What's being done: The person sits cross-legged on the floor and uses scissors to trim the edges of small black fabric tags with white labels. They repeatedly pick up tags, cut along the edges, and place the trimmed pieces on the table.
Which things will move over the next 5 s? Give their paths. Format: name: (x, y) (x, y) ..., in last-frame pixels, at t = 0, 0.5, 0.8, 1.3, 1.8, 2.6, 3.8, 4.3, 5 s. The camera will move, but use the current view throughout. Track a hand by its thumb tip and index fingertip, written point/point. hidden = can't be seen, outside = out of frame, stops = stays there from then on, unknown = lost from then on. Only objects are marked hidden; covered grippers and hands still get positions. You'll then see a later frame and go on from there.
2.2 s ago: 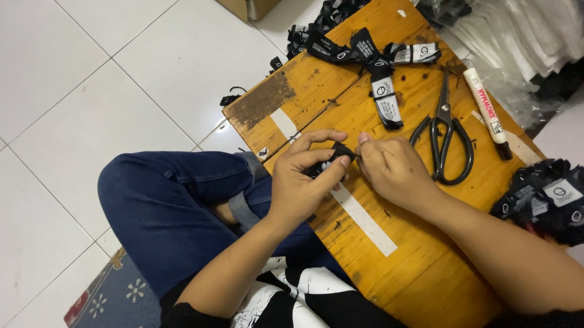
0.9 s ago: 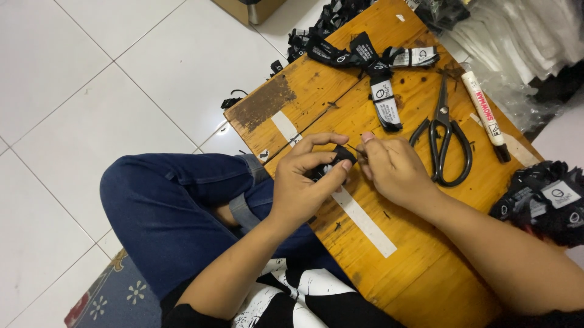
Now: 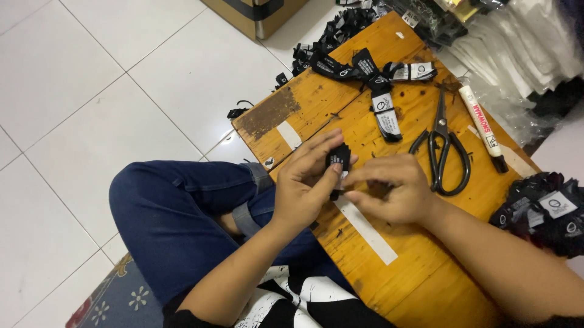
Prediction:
stack of black fabric tags with white labels: (339, 168) (343, 174) (343, 172) (346, 181) (349, 187) (339, 176) stops
small black thread snips: (383, 185) (391, 160) (389, 165) (394, 162) (387, 160) (366, 167) stops
left hand: (341, 167)/(342, 137) (345, 175)/(334, 130) (346, 174)/(341, 148) (349, 173)/(350, 159) (354, 178)/(355, 176) (343, 168)/(347, 166) (345, 167)/(351, 169) stops
right hand: (342, 186)/(342, 180) (352, 163)/(356, 153) (351, 157)/(353, 154) (353, 161)/(354, 159) (353, 173)/(353, 160) (365, 143)/(368, 188) (363, 148)/(379, 191) stops

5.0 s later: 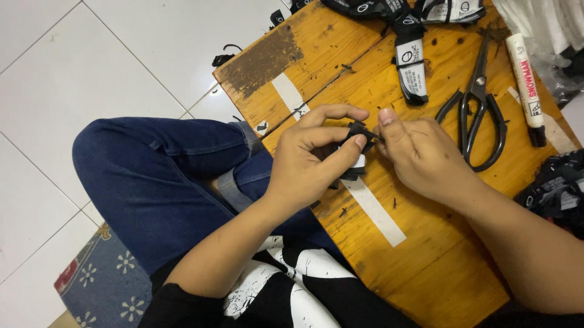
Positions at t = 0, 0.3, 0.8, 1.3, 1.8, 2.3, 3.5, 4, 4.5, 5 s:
small black thread snips: (380, 139) (381, 139) (380, 142) (381, 144) (381, 144) (382, 145) hidden (429, 121) (411, 181) (425, 131)
left hand: (361, 139)/(367, 143) (362, 139)/(369, 141) (365, 142)/(368, 151) (369, 146)/(370, 155) (368, 145)/(372, 152) (371, 148)/(371, 155) (371, 148)/(372, 153) (348, 124)/(375, 134) (353, 139)/(364, 108) (358, 143)/(356, 96)
right hand: (383, 113)/(395, 165) (382, 113)/(404, 164) (380, 115)/(403, 166) (381, 114)/(404, 167) (380, 116)/(400, 169) (380, 117)/(404, 170) (381, 116)/(406, 167) (393, 121)/(380, 111) (358, 167)/(354, 167) (369, 135)/(381, 126)

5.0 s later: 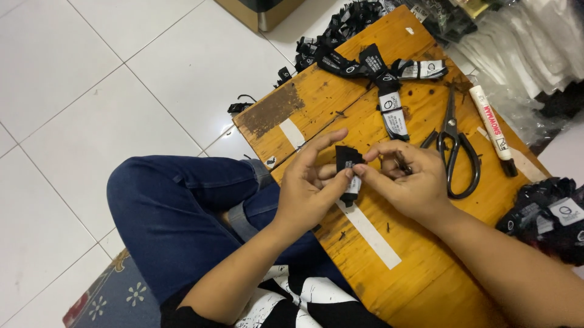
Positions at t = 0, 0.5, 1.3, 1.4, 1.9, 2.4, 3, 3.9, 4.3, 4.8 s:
stack of black fabric tags with white labels: (349, 173) (355, 184) (355, 195) (356, 195) (354, 194) (351, 189) (353, 190) (348, 183) stops
small black thread snips: (402, 164) (404, 162) (409, 145) (407, 148) (395, 148) (371, 174) (371, 174) (374, 165) stops
left hand: (349, 174)/(345, 137) (353, 175)/(356, 162) (360, 181)/(361, 174) (359, 180)/(361, 173) (358, 179)/(360, 172) (355, 173)/(359, 167) (358, 176)/(362, 170) (352, 168)/(356, 163) stops
right hand: (358, 167)/(368, 160) (362, 164)/(367, 160) (373, 151)/(369, 153) (370, 157)/(367, 157) (404, 135)/(369, 160) (373, 149)/(373, 193) (374, 147)/(377, 193) (379, 140)/(381, 190) (374, 143)/(381, 194) (380, 140)/(379, 189)

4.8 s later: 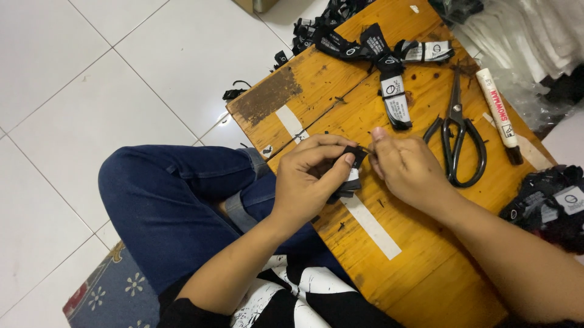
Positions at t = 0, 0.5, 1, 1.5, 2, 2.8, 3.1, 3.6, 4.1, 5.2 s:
stack of black fabric tags with white labels: (348, 171) (346, 163) (350, 161) (351, 164) (355, 175) (358, 185) (357, 189) (355, 184) (353, 185) (335, 170)
small black thread snips: (370, 153) (401, 178) (405, 146) (411, 154) (409, 151) (404, 154) (409, 147) (419, 138) (411, 148) (376, 159)
left hand: (351, 156)/(354, 148) (339, 151)/(353, 139) (351, 163)/(346, 125) (348, 160)/(344, 139) (358, 165)/(359, 152) (362, 173)/(363, 165) (362, 177)/(364, 171) (359, 174)/(361, 161) (360, 174)/(361, 163) (348, 160)/(351, 157)
right hand: (381, 125)/(379, 178) (349, 176)/(350, 168) (360, 153)/(372, 144) (357, 149)/(364, 146) (360, 151)/(366, 148) (360, 166)/(363, 153) (362, 158)/(361, 153) (382, 140)/(373, 143) (365, 161)/(365, 154) (381, 133)/(378, 183)

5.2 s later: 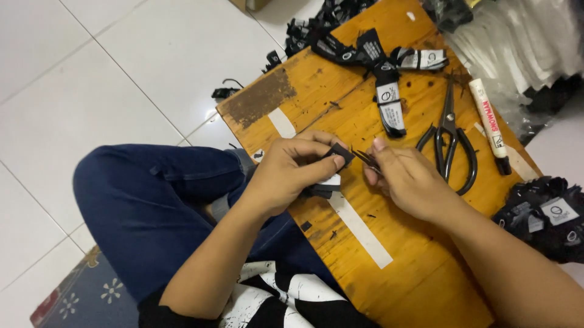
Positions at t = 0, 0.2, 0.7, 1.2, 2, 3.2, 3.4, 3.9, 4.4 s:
small black thread snips: (370, 162) (366, 161) (359, 163) stops
left hand: (342, 163)/(345, 159) (340, 160)/(342, 157) (340, 159)/(341, 162) (340, 158)/(341, 164) (340, 159)/(340, 166) (340, 159)/(338, 172) stops
right hand: (376, 136)/(370, 186) (376, 140)/(365, 187) (364, 151)/(361, 187) stops

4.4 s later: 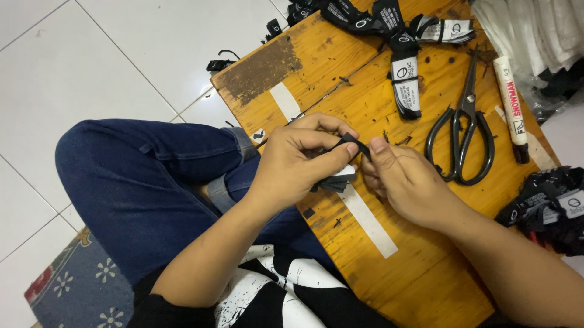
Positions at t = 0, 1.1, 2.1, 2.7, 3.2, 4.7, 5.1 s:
small black thread snips: (366, 151) (366, 153) (368, 153) (367, 157) (367, 159) (412, 144) (376, 149)
left hand: (353, 149)/(349, 164) (357, 155)/(356, 164) (358, 155)/(357, 166) (361, 159)/(361, 166) (361, 159)/(361, 166) (358, 157)/(359, 158) (355, 154)/(354, 152)
right hand: (372, 140)/(380, 182) (372, 141)/(380, 182) (374, 140)/(383, 180) (370, 140)/(376, 185) (369, 143)/(375, 188) (370, 149)/(368, 144) (393, 126)/(370, 176)

